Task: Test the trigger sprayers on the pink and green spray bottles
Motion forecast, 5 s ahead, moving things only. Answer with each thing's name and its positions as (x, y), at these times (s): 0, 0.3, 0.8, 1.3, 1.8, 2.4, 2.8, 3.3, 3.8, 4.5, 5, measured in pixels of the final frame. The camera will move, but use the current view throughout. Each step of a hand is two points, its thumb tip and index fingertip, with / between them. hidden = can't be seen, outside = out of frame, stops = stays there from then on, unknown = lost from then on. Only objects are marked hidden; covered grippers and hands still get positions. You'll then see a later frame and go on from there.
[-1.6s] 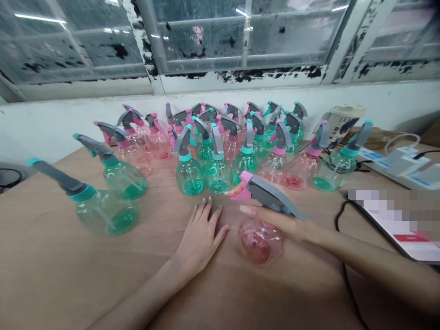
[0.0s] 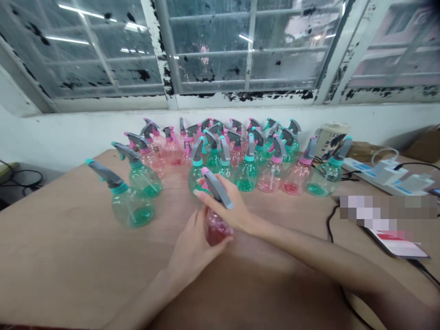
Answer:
pink spray bottle: (219, 218) (175, 210) (171, 175) (172, 162) (173, 160) stops
pink spray bottle: (172, 149) (172, 149) (172, 149) (172, 149) (178, 156) (186, 134) (218, 162) (305, 238) (295, 234) (265, 209) (265, 210)
left hand: (227, 234)/(215, 206) (186, 219)/(172, 203) (177, 181)/(162, 169) (182, 164)/(176, 159) (186, 144)/(181, 148) (175, 114)/(170, 119) unknown
right hand: (196, 194)/(201, 186) (154, 205)/(169, 171) (232, 226)/(230, 210) (260, 239)/(256, 233) (273, 231)/(270, 227) (283, 223)/(280, 220) (298, 220)/(294, 212) (296, 245)/(278, 203) (284, 217)/(271, 203) (250, 191)/(250, 189) (251, 193)/(248, 190)

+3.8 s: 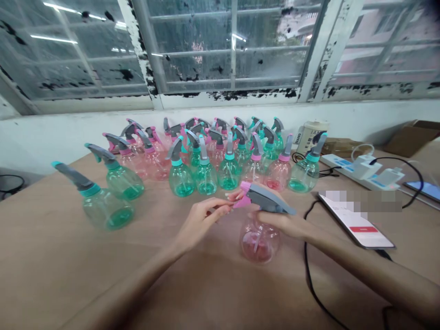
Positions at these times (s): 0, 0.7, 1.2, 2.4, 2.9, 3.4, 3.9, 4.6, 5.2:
pink spray bottle: (260, 233) (224, 196) (222, 195) (224, 199) (222, 197) (226, 200) (223, 197) (227, 198) (227, 200)
left hand: (229, 208)/(232, 212) (213, 207)/(211, 221) (210, 210)/(210, 216) (215, 221)/(214, 210) stops
right hand: (251, 216)/(238, 203) (221, 191)/(224, 189) (221, 194)/(220, 190) (222, 194)/(226, 199) (222, 195)/(221, 189) (225, 190)/(226, 196) (225, 189)/(225, 179) (226, 186)/(231, 195) (226, 190)/(225, 176)

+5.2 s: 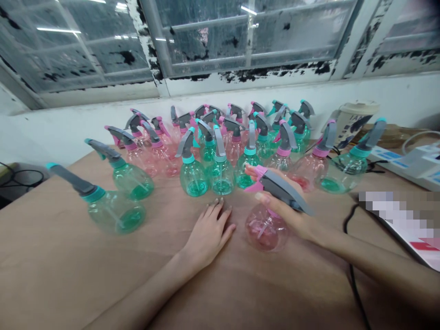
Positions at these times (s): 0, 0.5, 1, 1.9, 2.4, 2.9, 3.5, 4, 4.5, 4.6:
pink spray bottle: (267, 221) (270, 222) (268, 228) (173, 205) (164, 175) (173, 162) (184, 154) stops
green spray bottle: (112, 207) (112, 207) (112, 207) (112, 207) (112, 207) (112, 207) (112, 207) (112, 207) (162, 189) (159, 181)
left hand: (234, 225)/(231, 210) (234, 225)/(231, 210) (238, 226)/(236, 214) (184, 219)/(162, 203) (176, 183)/(151, 172) (181, 170)/(166, 161) (182, 168)/(179, 162) (119, 222)/(82, 214) (171, 196)/(153, 184) (170, 188)/(152, 179)
right hand: (254, 196)/(250, 178) (256, 196)/(255, 198) (255, 204)/(248, 198) (233, 270)/(230, 229) (230, 260)/(234, 241) (229, 254)/(232, 239) (229, 251)/(232, 241) (230, 247)/(233, 242) (232, 252)/(237, 249) (232, 253)/(237, 249)

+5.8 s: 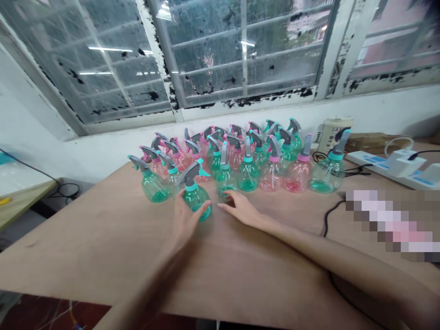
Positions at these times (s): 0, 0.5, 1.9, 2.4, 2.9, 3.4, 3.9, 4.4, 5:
green spray bottle: (197, 199) (237, 226) hidden (270, 203) (254, 202) (257, 210) (260, 210) stops
left hand: (207, 200)/(186, 188) (240, 242)/(220, 211) (248, 214)/(252, 207) (249, 213)/(255, 207) unknown
right hand: (219, 205)/(221, 194) (245, 210)/(253, 172) unknown

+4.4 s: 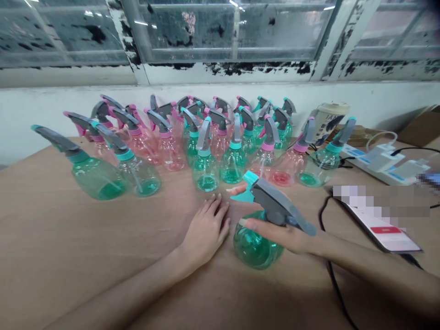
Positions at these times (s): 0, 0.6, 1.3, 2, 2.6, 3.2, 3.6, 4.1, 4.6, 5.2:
green spray bottle: (259, 235) (261, 236) (261, 235) (263, 238) (262, 238) (265, 240) (266, 245) (249, 247) (187, 242) (173, 185)
left hand: (228, 219)/(228, 209) (228, 220)/(229, 210) (228, 219)/(229, 214) (230, 220)/(231, 209) (228, 219)/(229, 208) (228, 219)/(231, 210) (228, 217)/(234, 211) (230, 254)/(224, 219) (197, 246)/(180, 212) unknown
right hand: (241, 219)/(234, 201) (242, 225)/(239, 206) (243, 229)/(233, 195) (245, 221)/(248, 217) (239, 223)/(240, 196) (240, 221)/(241, 201) (241, 219)/(237, 198) (225, 210)/(225, 185) (154, 244)/(168, 184) (200, 177)/(209, 158)

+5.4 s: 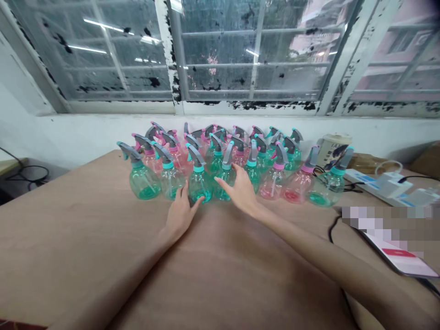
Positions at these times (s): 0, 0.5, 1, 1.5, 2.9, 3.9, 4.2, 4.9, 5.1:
green spray bottle: (225, 180) (231, 193) (254, 225) (262, 220) (267, 218) (269, 219) (269, 219) (272, 220) (270, 215)
left hand: (203, 196)/(189, 180) (202, 202)/(194, 191) (262, 252)/(253, 212) (263, 254)/(252, 210) (240, 225)/(241, 212) stops
right hand: (217, 179)/(231, 164) (223, 193)/(229, 178) (253, 227)/(248, 200) (248, 196)/(245, 190) (255, 197)/(251, 186) (256, 195)/(251, 189) (256, 198)/(251, 186) (258, 193)/(256, 194) (258, 191)/(252, 182)

